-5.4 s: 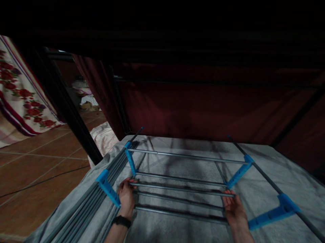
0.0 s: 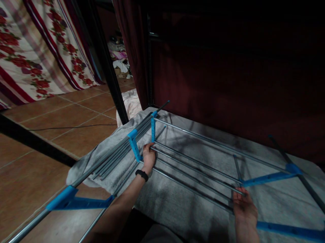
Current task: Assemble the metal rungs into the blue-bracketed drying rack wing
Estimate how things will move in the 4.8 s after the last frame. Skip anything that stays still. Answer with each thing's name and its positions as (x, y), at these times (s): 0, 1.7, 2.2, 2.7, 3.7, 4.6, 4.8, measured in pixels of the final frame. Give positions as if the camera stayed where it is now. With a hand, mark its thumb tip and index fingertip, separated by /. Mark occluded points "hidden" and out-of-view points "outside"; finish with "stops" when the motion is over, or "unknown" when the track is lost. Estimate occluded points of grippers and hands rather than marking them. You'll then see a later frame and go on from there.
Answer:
grey metal rod: (189, 167) (193, 170) (192, 170) (193, 170) (192, 165) (201, 168) (201, 168)
left hand: (152, 151)/(154, 145) (163, 154)/(167, 155) (166, 155)/(170, 156) (170, 157)/(174, 158) (158, 152)/(161, 149) stops

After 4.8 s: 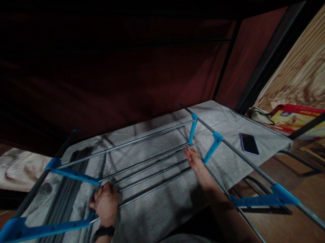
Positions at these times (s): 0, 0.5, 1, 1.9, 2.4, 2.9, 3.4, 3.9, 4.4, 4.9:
grey metal rod: (158, 163) (159, 162) (156, 164) (156, 165) (156, 168) (154, 167) (155, 166) (156, 167) (155, 167) (152, 167)
left hand: (111, 187)/(111, 186) (115, 185)/(115, 183) (116, 186)/(118, 181) (119, 187)/(124, 182) (121, 187)/(126, 182) (122, 186)/(127, 180) (124, 185)/(128, 180) (126, 185)/(130, 178) (126, 185)/(131, 177) (122, 186)/(127, 180)

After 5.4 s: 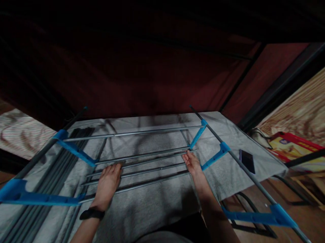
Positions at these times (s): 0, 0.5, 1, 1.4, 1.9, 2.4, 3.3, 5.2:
left hand: (120, 171)/(122, 168) (118, 171)/(122, 166) (118, 170)/(120, 168) (118, 170)/(120, 166) (116, 172)/(121, 168) (117, 173)/(122, 170) (117, 173)/(122, 171) (103, 170)/(105, 169)

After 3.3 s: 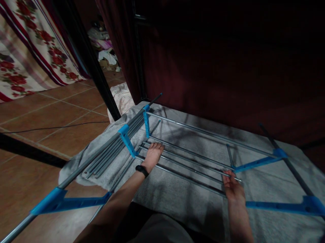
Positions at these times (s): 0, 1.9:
left hand: (161, 150)/(163, 151) (153, 142)/(152, 142)
right hand: (231, 174)/(233, 175) (232, 167)/(235, 173)

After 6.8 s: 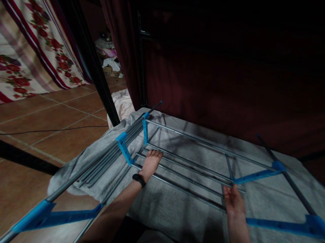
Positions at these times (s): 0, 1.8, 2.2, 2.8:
grey metal rod: (188, 168) (200, 163) (191, 163) (190, 163)
right hand: (233, 185)/(235, 191) (245, 176)/(246, 176) (233, 178)/(231, 179) (224, 178)/(227, 181)

